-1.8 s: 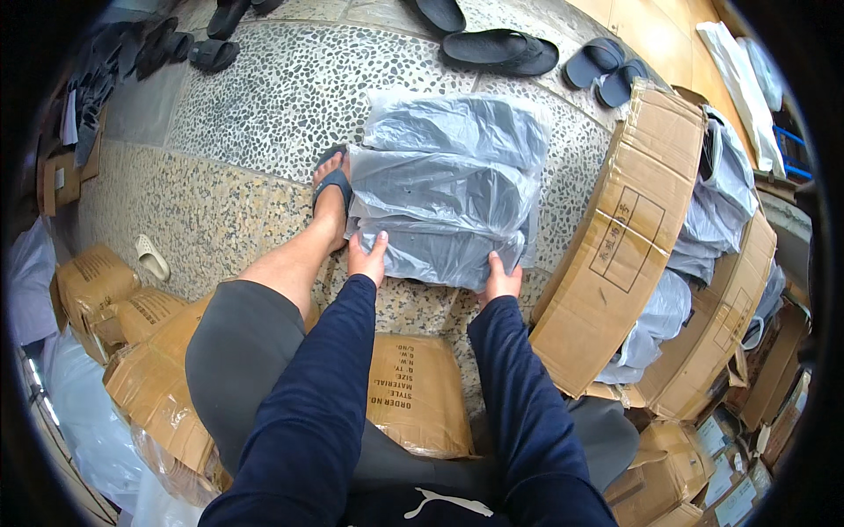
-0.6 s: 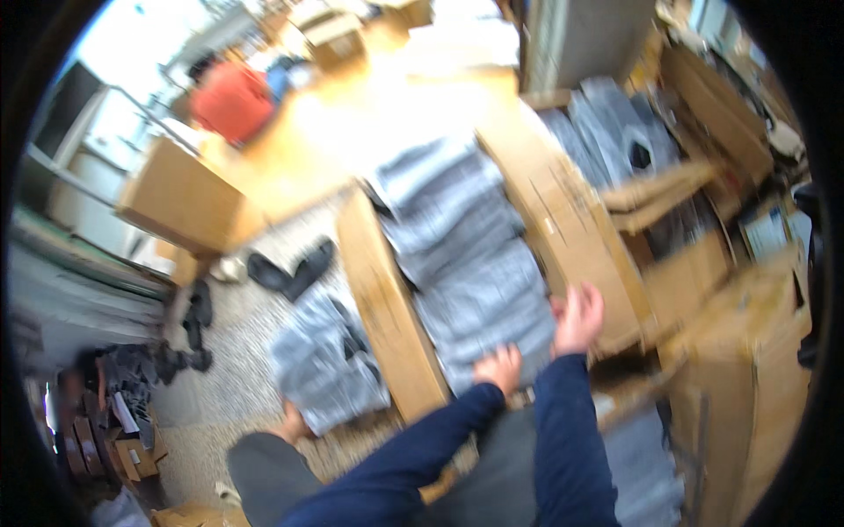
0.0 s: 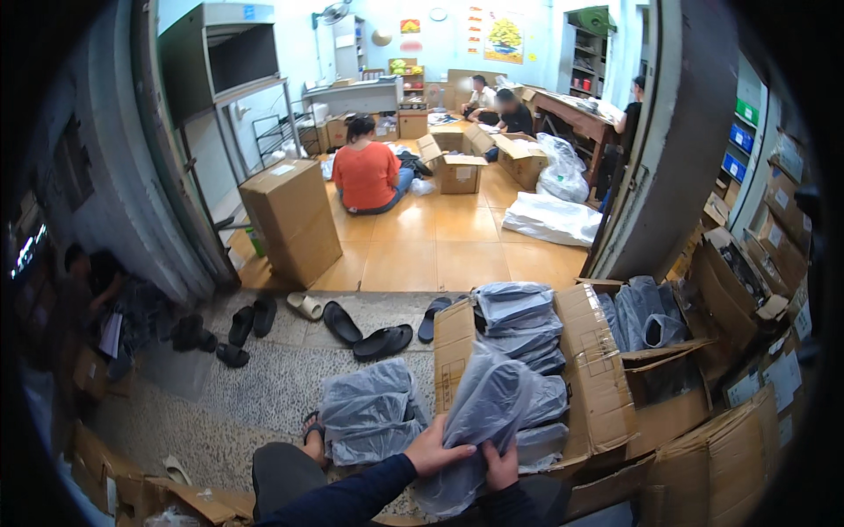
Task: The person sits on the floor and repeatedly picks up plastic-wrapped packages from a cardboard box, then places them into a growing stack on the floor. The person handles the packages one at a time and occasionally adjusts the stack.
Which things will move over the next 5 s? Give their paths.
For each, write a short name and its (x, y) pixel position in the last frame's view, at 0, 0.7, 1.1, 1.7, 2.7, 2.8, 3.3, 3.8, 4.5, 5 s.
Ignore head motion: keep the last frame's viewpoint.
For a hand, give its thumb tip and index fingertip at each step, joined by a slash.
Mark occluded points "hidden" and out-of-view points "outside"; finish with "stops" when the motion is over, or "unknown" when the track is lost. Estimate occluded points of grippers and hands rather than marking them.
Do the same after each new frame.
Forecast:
plastic-wrapped black slippers: (477, 419) (350, 415) (383, 406) (407, 463) (410, 472) (413, 473) (406, 457) (385, 465) (408, 472) (440, 471)
left hand: (473, 447)/(453, 410) (342, 418)/(350, 417) (350, 411)/(377, 413) (383, 444)/(411, 451) (389, 455)/(413, 455) (391, 454)/(415, 455) (383, 453)/(403, 449) (343, 446)/(365, 436) (325, 446)/(356, 432) (327, 443)/(360, 432)
right hand: (488, 439)/(500, 420) (542, 467)/(552, 465) (399, 442)/(409, 419) (425, 456)/(417, 451) (439, 435)/(425, 443) (442, 437)/(429, 442) (436, 480)/(451, 453) (441, 493)/(465, 477) (523, 484)/(527, 474) (582, 495)/(582, 479)

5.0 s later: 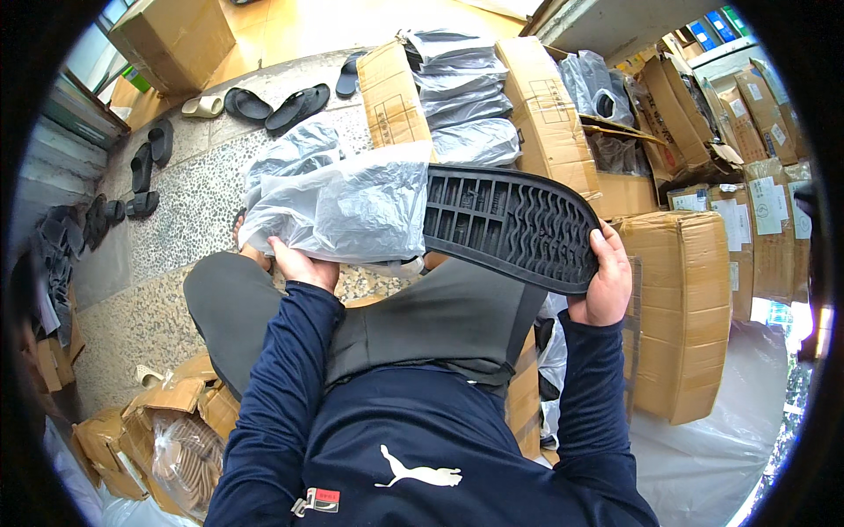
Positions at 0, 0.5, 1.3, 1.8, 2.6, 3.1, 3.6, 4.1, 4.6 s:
plastic-wrapped black slippers: (422, 215) (384, 223) (227, 203) (270, 220) (265, 195) stops
plastic-wrapped black slippers: (475, 141) (475, 141) (475, 141) (475, 141) (472, 129) (469, 155) (480, 116) (422, 158) (324, 170)
left hand: (269, 233)/(303, 206) (279, 231)/(314, 200) (198, 185)/(195, 188) (261, 197)/(249, 208) (446, 156)/(444, 149) (319, 220)/(319, 214) (337, 198)/(335, 192) (397, 173)/(405, 170) (300, 209)/(280, 204)
right hand: (596, 234)/(590, 216) (535, 240)/(531, 224) (526, 230)/(533, 225) (522, 226)/(532, 224) (437, 138)/(468, 145) (478, 153)/(509, 177) (484, 115)/(511, 120) (451, 164)/(441, 161) (335, 179)/(349, 165)

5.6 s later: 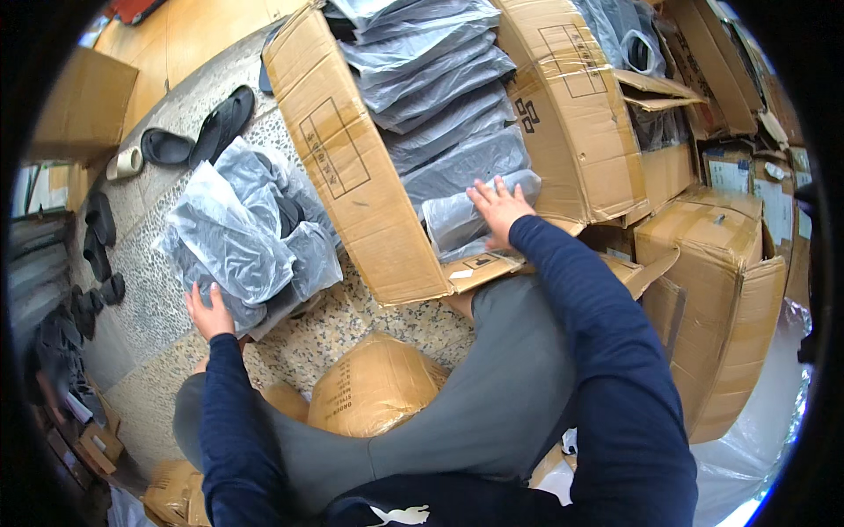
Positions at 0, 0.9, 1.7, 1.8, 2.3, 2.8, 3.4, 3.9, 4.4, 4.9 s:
plastic-wrapped black slippers: (204, 274) (204, 274) (204, 274) (204, 274) (204, 274) (204, 274) (211, 285) (189, 266) stops
plastic-wrapped black slippers: (472, 211) (478, 213) (474, 194) (442, 217) (297, 193) (293, 201) (278, 213) (271, 204) stops
large open cardboard box: (455, 145) (455, 145) (455, 145) (455, 145) (455, 145) (455, 145) (455, 145) (455, 145) (471, 162) (445, 166)
left hand: (214, 282)/(195, 279) (314, 343)/(313, 329) (448, 313)/(372, 216) (435, 316)/(354, 228) (252, 292)/(221, 265) (247, 285)/(227, 269) (217, 288)/(213, 292) (238, 280)/(224, 266) (362, 219)/(366, 218) (363, 197)/(349, 189)
right hand: (479, 229)/(471, 187) (479, 236)/(464, 194) (543, 189)/(508, 158) (476, 247)/(454, 199) (288, 183)/(299, 172) (301, 217)/(312, 185) (274, 223)/(299, 191) (342, 236)/(333, 196) (408, 247)/(409, 226) (407, 271)/(401, 233)

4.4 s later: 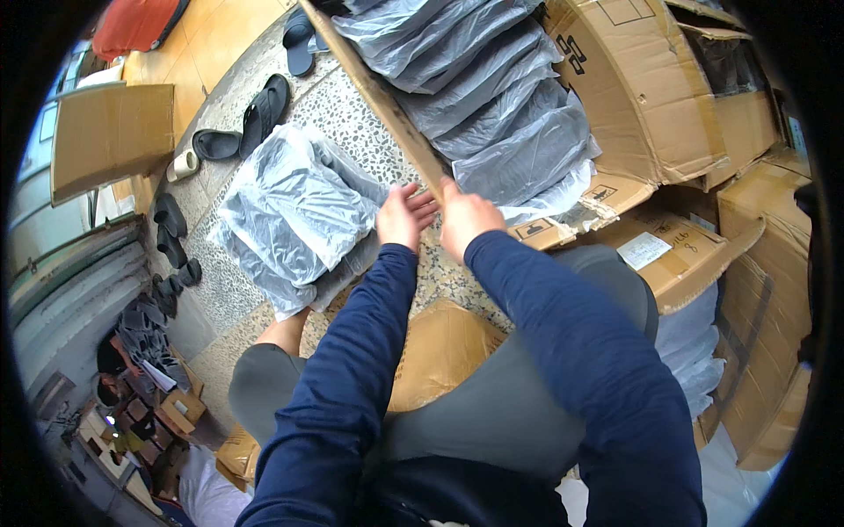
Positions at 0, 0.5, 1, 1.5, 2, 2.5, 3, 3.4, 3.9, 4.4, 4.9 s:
plastic-wrapped black slippers: (323, 187) (323, 187) (323, 187) (323, 187) (299, 173) (318, 187) (309, 189) (311, 191) (307, 169) (313, 188) (309, 175)
large open cardboard box: (508, 112) (477, 120) (459, 118) (460, 111) (473, 114) (480, 128) (477, 127) (475, 134) (471, 127) (467, 119) (480, 123)
left hand: (400, 188)/(410, 185) (411, 161)/(399, 154) (402, 174)/(383, 170) (413, 189)/(390, 180) (385, 207)/(356, 198) (334, 229)/(325, 190) (315, 245)/(335, 189) (313, 249)/(334, 206) (384, 209)/(365, 187) (410, 211)/(386, 193) (377, 206)/(362, 191)
right hand: (447, 214)/(449, 191) (446, 241)/(440, 199) (444, 244)/(436, 204) (449, 244)/(439, 204) (446, 249)/(435, 201) (442, 243)/(433, 198) (441, 240)/(432, 201) (443, 243)/(433, 200) (453, 245)/(441, 202) stops

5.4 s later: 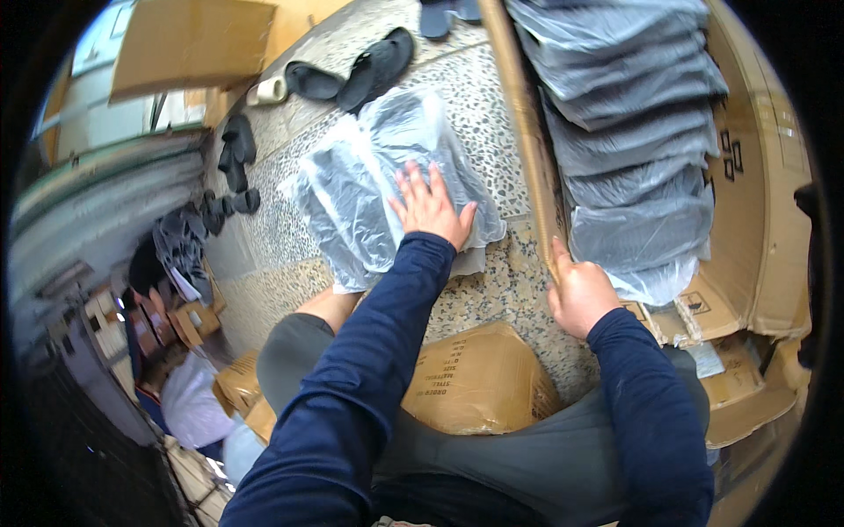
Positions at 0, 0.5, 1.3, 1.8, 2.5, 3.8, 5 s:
plastic-wrapped black slippers: (425, 158) (421, 165) (421, 159) (401, 168) stops
large open cardboard box: (626, 165) (630, 126) (655, 112) (655, 112) (669, 129) (607, 96) (607, 96)
plastic-wrapped black slippers: hidden outside outside outside outside outside (284, 194)
left hand: (476, 209)/(438, 166) (493, 252)/(463, 216) (446, 271)/(427, 225) (479, 287)/(463, 237) (535, 149)/(528, 145) (459, 363)/(463, 333) (299, 244)/(308, 225)
right hand: (559, 291)/(564, 241) (556, 254)/(557, 210) (442, 204)/(468, 153) (568, 291)/(606, 236) (719, 282)/(763, 283) (497, 1)/outside outside

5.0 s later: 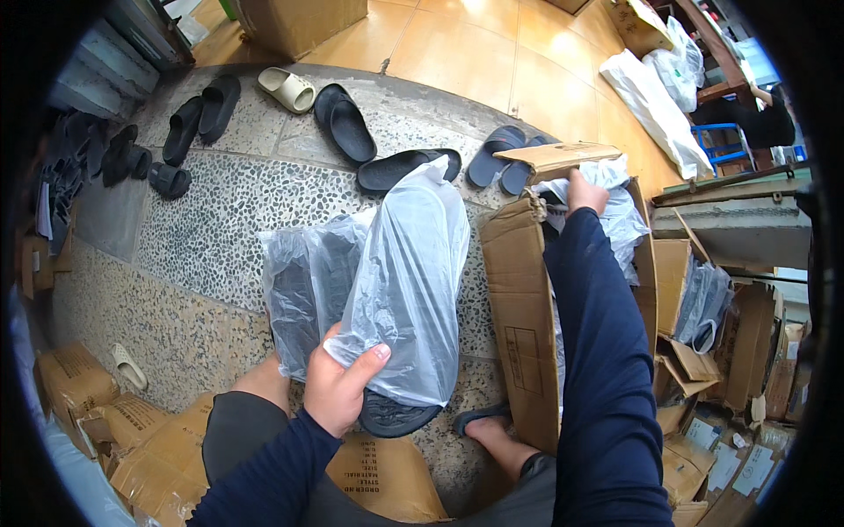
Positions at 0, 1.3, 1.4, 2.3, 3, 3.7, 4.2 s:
plastic-wrapped black slippers: (406, 296) (448, 483) (421, 471) hidden hidden hidden hidden
plastic-wrapped black slippers: (587, 184) (579, 401) (495, 385) (349, 254) stops
plastic-wrapped black slippers: hidden hidden (586, 220) (586, 220) (584, 202) (589, 237) (567, 397)
left hand: (383, 351)/(379, 328) (420, 491)/(438, 460) (423, 501)/(450, 469) (370, 288)/(362, 328) (443, 420)/(432, 412) (443, 405)/(433, 399) (492, 433)/(495, 365)
right hand: (573, 172)/(595, 193) outside outside/(517, 515) (592, 265)/(581, 271) (574, 196)/(582, 218) (578, 243)/(608, 259) (579, 465)/(591, 404)

